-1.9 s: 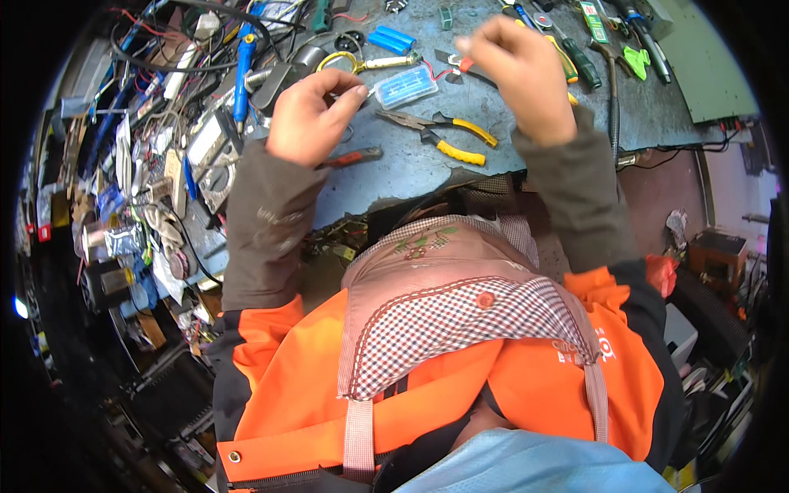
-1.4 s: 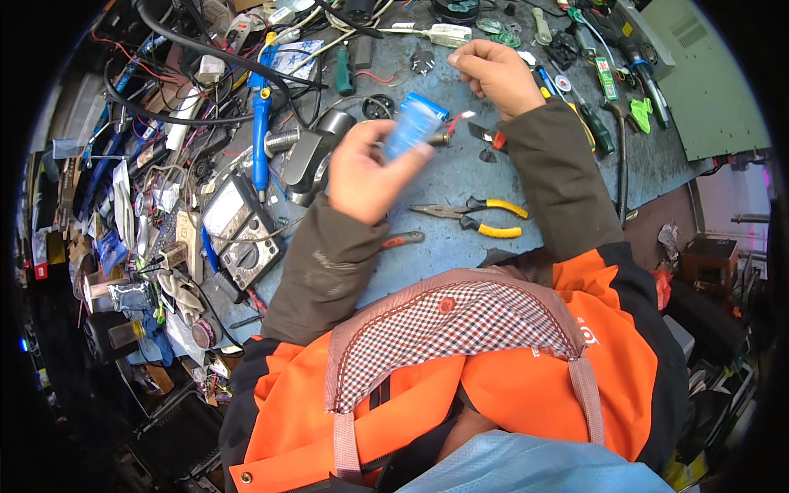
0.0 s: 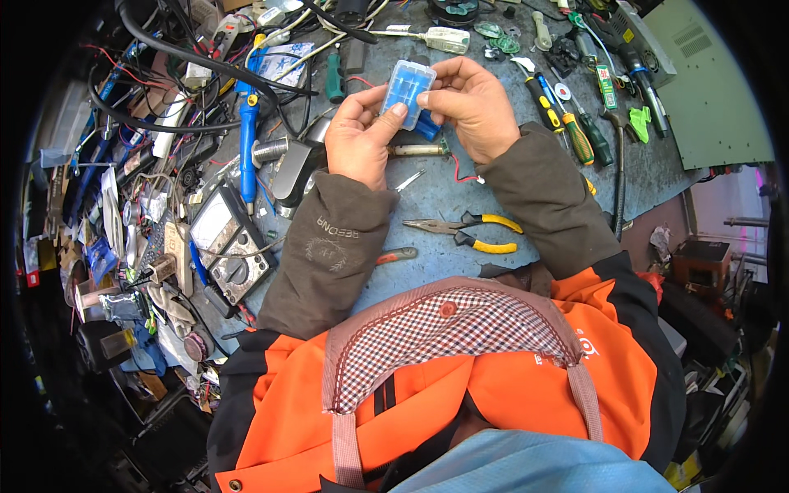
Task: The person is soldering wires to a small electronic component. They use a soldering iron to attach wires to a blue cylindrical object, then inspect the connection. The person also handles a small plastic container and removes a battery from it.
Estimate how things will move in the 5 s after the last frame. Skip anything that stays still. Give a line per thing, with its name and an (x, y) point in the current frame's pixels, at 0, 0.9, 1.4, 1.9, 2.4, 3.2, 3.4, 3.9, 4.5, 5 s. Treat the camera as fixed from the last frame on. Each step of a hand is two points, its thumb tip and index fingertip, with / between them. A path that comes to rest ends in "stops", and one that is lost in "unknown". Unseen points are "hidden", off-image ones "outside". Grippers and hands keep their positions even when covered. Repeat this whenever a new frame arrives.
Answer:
clear plastic battery case: (407, 94) (407, 101) (421, 78) (408, 93) (414, 97) (411, 89) (412, 89) (406, 92) (381, 88) (410, 88)
pair of blue cylindrical batteries: (407, 95) (407, 102) (419, 79) (408, 93) (414, 97) (411, 90) (412, 90) (406, 94) (392, 99) (414, 97)
left hand: (404, 106)/(390, 87) (400, 110)/(392, 90) (385, 98)/(392, 82) (373, 102)/(380, 83) (383, 99)/(390, 88) (401, 106)/(388, 92) (398, 106)/(391, 90) (401, 109)/(392, 89) (363, 88)/(378, 91) (412, 109)/(397, 86)
right hand: (421, 99)/(424, 76) (424, 91)/(418, 74) (447, 68)/(441, 50) (446, 68)/(428, 69) (445, 68)/(427, 71) (424, 96)/(411, 73) (425, 95)/(413, 64) (418, 89)/(419, 59) (404, 116)/(414, 73) (400, 121)/(426, 83)

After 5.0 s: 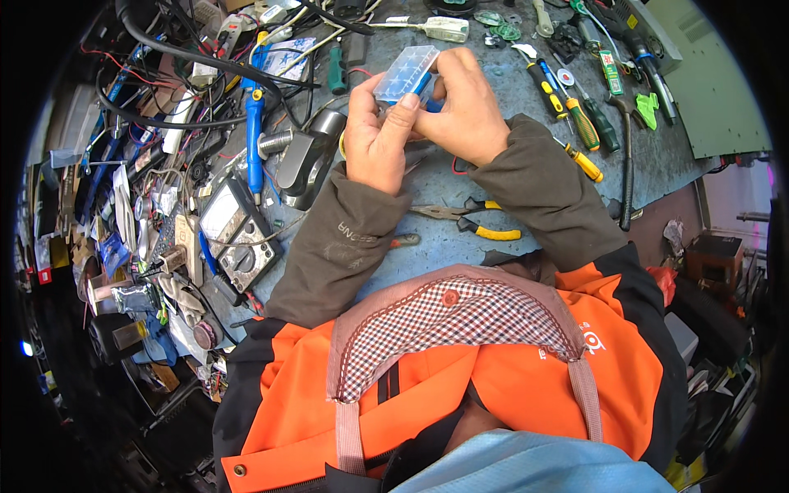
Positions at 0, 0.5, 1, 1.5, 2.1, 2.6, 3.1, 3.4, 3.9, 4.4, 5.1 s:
clear plastic battery case: (407, 76) (413, 70) (194, 118) hidden hidden hidden hidden hidden hidden hidden hidden
pair of blue cylindrical batteries: (412, 85) (417, 86) (438, 63) (406, 111) (377, 102) (391, 109) (414, 117) (493, 162) (477, 212) (439, 213) (440, 214)
yellow-handled needle-nose pliers: (467, 217) (467, 217) (467, 217) (467, 217) (467, 217) (467, 217) (467, 217) (467, 217) (498, 170) stops
worn red-handled pliers: (402, 240) (402, 240) (402, 240) (402, 240) (402, 240) (402, 240) (402, 240) (395, 218) (385, 185) (333, 218) (333, 218)
left hand: (409, 96)/(396, 75) (388, 90)/(393, 70) (178, 147)/(164, 118) (392, 109)/(407, 118) (371, 104)/(394, 99) (393, 116)/(403, 108) (398, 110)/(416, 116) (412, 227)/(411, 207) (410, 239)/(399, 221) (430, 247)/(421, 191) (438, 244)/(432, 189)
right hand: (401, 110)/(425, 71) (404, 101)/(417, 83) (456, 50)/(430, 61) (405, 141)/(408, 94) (412, 130)/(395, 110) (411, 137)/(412, 105) (430, 133)/(436, 103) (500, 208)/(520, 153) (485, 235)/(483, 206) (466, 240)/(452, 206) (467, 234)/(447, 200)

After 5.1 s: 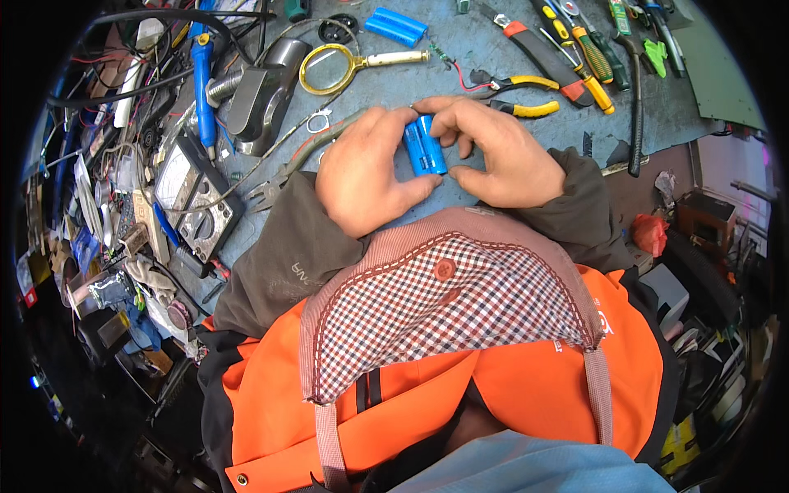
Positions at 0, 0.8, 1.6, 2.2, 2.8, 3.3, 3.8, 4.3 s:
right hand: (458, 170)/(433, 130) outside (434, 148)/(427, 136) (432, 154)/(427, 133) (433, 167)/(423, 131) (429, 155)/(425, 124) (425, 129)/(430, 122) (431, 160)/(423, 130)

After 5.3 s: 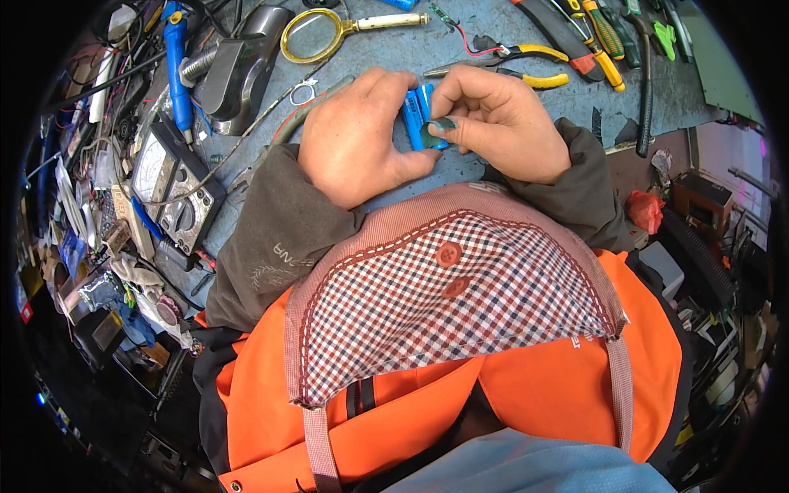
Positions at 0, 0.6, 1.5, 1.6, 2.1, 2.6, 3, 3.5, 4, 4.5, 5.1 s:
left hand: (424, 151)/(414, 82) (423, 153)/(413, 85) (419, 153)/(414, 89) (418, 154)/(413, 89) (417, 155)/(414, 88) (416, 160)/(418, 84) (414, 158)/(417, 86) (409, 162)/(417, 86) (417, 161)/(413, 87) (408, 156)/(417, 83) (419, 158)/(412, 89)
right hand: (437, 131)/(434, 117) (434, 132)/(433, 118) (437, 132)/(429, 120) (435, 132)/(427, 119) (434, 137)/(428, 123) (436, 136)/(422, 119) (429, 135)/(417, 117) (429, 136)/(415, 115) (432, 137)/(415, 118) (434, 137)/(417, 117) (433, 145)/(416, 110)

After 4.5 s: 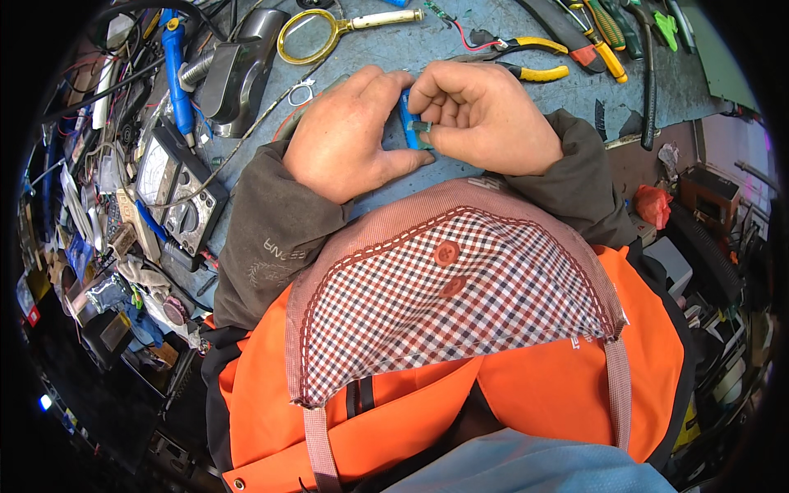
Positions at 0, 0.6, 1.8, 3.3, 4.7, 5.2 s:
dark green tape strip: (422, 132) (423, 129) (420, 114) (423, 119) (424, 120) (425, 103)
right hand: (434, 134)/(416, 114) (433, 142)/(414, 107) (428, 131)/(422, 84) (415, 81)/(420, 79) (416, 92)/(421, 82) (420, 116)/(429, 89)

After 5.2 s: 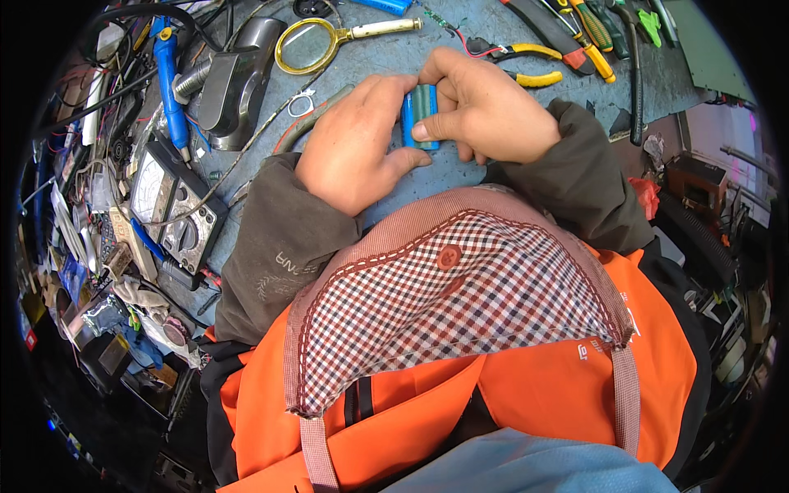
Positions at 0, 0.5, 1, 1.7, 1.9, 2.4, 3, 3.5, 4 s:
dark green tape strip: (424, 111) (422, 113) hidden hidden hidden (419, 125) (402, 122) (418, 123) hidden
left hand: (417, 158)/(418, 81) (405, 151)/(412, 101) (400, 142)/(406, 107) (396, 140)/(399, 109) (394, 141)/(396, 111) (390, 144)/(398, 110) (397, 141)/(397, 89) (393, 142)/(404, 103) (396, 137)/(412, 99)
right hand: (419, 124)/(426, 96) (445, 111)/(451, 93) (417, 114)/(440, 100) (404, 119)/(434, 103) (400, 116)/(428, 102) (456, 127)/(436, 113) (418, 119)/(447, 108) (446, 126)/(438, 106) (435, 115)/(423, 97)

